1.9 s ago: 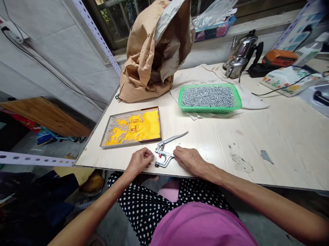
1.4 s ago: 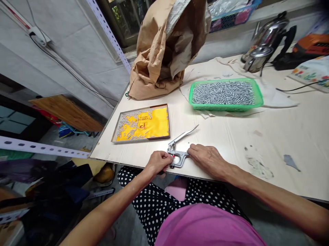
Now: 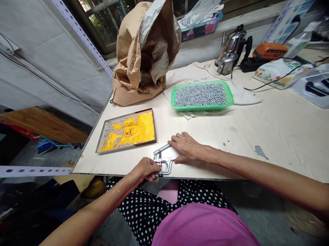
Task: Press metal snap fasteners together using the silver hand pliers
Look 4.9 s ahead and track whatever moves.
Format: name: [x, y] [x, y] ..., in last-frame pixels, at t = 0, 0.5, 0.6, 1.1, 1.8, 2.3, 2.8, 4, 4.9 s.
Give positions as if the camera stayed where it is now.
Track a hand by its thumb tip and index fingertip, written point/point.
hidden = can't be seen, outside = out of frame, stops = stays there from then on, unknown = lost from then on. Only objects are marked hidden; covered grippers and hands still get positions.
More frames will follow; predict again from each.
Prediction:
silver hand pliers: [166, 159] [169, 159] [171, 162] [174, 151] [159, 153] [154, 151] [156, 149] [160, 157] [164, 155]
left hand: [164, 168]/[158, 172] [173, 165]/[171, 151] [174, 163]/[173, 148] [176, 154]/[175, 152] [143, 158]/[145, 157] [126, 142]/[128, 144] [131, 139]/[134, 141] [131, 161]/[131, 159] [161, 161]/[158, 165]
right hand: [174, 162]/[171, 147] [175, 160]/[172, 150] [178, 162]/[173, 148] [179, 150]/[179, 150] [166, 162]/[160, 162] [152, 160]/[153, 162] [156, 164]/[159, 167] [153, 129]/[151, 132] [177, 157]/[177, 157]

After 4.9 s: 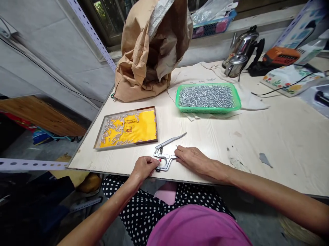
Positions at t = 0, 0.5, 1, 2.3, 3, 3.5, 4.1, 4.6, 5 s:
silver hand pliers: [166, 156] [167, 156] [167, 157] [172, 158] [177, 151] [162, 157] [163, 160] [164, 159] [161, 153]
left hand: [162, 161]/[158, 166] [165, 164]/[158, 168] [165, 166]/[157, 170] [170, 164]/[169, 153] [180, 154]/[175, 153] [187, 170]/[186, 156] [124, 135]/[128, 134] [123, 130]/[124, 133] [136, 146]/[136, 147]
right hand: [178, 159]/[178, 159] [180, 157]/[179, 161] [179, 157]/[178, 161] [180, 160]/[176, 152] [182, 151]/[182, 155] [181, 146]/[179, 141] [175, 166]/[171, 162] [174, 161]/[171, 159] [165, 166]/[161, 164]

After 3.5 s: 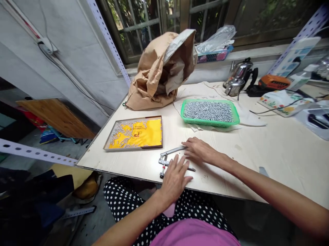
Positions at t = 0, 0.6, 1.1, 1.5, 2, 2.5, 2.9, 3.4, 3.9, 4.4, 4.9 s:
silver hand pliers: [166, 161] [168, 165] [168, 164] [166, 157] [167, 150] [170, 161] stops
small metal fastener piece: hidden hidden hidden [144, 146] [142, 153] [155, 160] [164, 164] hidden hidden hidden hidden
left hand: [189, 177]/[189, 163] [133, 139]/[136, 138] [132, 134]/[132, 137] [145, 148]/[144, 149] [142, 156]/[140, 156] [158, 159]/[156, 162] [167, 164]/[163, 169] [168, 167]/[163, 170] [165, 167]/[163, 169] [168, 168]/[161, 171] [169, 168]/[162, 172]
right hand: [185, 153]/[183, 148] [179, 171]/[175, 167] [177, 166]/[174, 165] [169, 170]/[165, 168] [156, 169]/[157, 169] unknown

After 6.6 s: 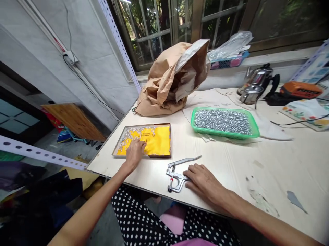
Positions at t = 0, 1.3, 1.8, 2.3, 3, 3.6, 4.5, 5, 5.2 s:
silver hand pliers: [177, 175] [185, 174] [192, 166] [193, 166] [198, 163] [193, 164] stops
small metal fastener piece: hidden [168, 166] [174, 166] [173, 166] [173, 166] [185, 165] hidden hidden hidden
left hand: [146, 144]/[146, 146] [170, 167]/[167, 169] [176, 166]/[172, 168] [172, 167]/[168, 170] [177, 167]/[172, 169] [188, 165]/[184, 169] [189, 171]/[182, 174] [188, 172]/[183, 174] [189, 173]/[183, 175]
right hand: [187, 182]/[186, 179] [196, 180]/[193, 180] [199, 173]/[200, 173] [184, 155]/[183, 155] [214, 123]/[215, 121] [204, 170]/[201, 172] stops

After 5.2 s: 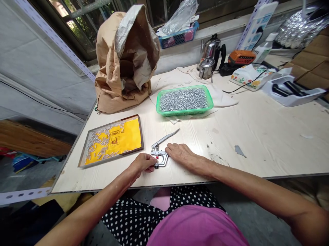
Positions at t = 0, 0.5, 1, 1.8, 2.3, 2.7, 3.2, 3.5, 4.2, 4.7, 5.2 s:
silver hand pliers: [161, 153] [161, 153] [163, 155] [165, 161] [166, 156] [165, 153] [151, 160] [148, 156] [149, 163] [152, 163] [152, 162]
left hand: [161, 160]/[155, 163] [162, 162]/[154, 166] [163, 162]/[155, 167] [167, 162]/[165, 148] [169, 157]/[166, 153] [167, 156]/[166, 148] [180, 175]/[175, 159] [153, 184]/[156, 182] [120, 130]/[123, 132] [147, 166]/[146, 169] [149, 169]/[146, 175]
right hand: [173, 151]/[169, 155] [170, 157]/[166, 143] [173, 159]/[166, 138] [167, 161]/[167, 149] [169, 154]/[169, 153] [170, 157]/[168, 146] [158, 144]/[157, 143] [146, 171]/[149, 171] [163, 129]/[161, 129] [165, 162]/[165, 163] [166, 162]/[165, 164]

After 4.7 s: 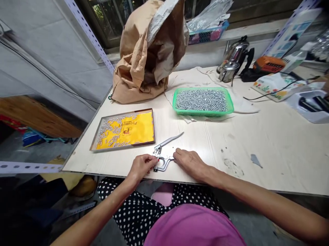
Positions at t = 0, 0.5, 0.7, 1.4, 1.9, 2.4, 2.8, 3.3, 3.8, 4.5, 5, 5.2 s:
silver hand pliers: [164, 157] [164, 157] [164, 157] [165, 156] [172, 157] [173, 152] [166, 151] [156, 157] [156, 162] [161, 159] stops
left hand: [159, 160]/[157, 162] [160, 163]/[156, 168] [160, 164]/[157, 167] [156, 159]/[155, 163] [174, 160]/[176, 145] [177, 152]/[174, 155] [177, 160]/[177, 149] [187, 179]/[184, 168] [119, 134]/[121, 135] [120, 133]/[122, 134] [154, 164]/[151, 166] [157, 164]/[154, 167]
right hand: [176, 159]/[176, 160] [177, 159]/[176, 161] [177, 160]/[176, 160] [175, 159]/[169, 142] [178, 162]/[177, 148] [175, 152]/[178, 152] [176, 151]/[176, 144] [160, 163]/[160, 163] [150, 144]/[149, 148] [169, 161]/[170, 162] [172, 159]/[173, 161] [174, 159]/[172, 161]

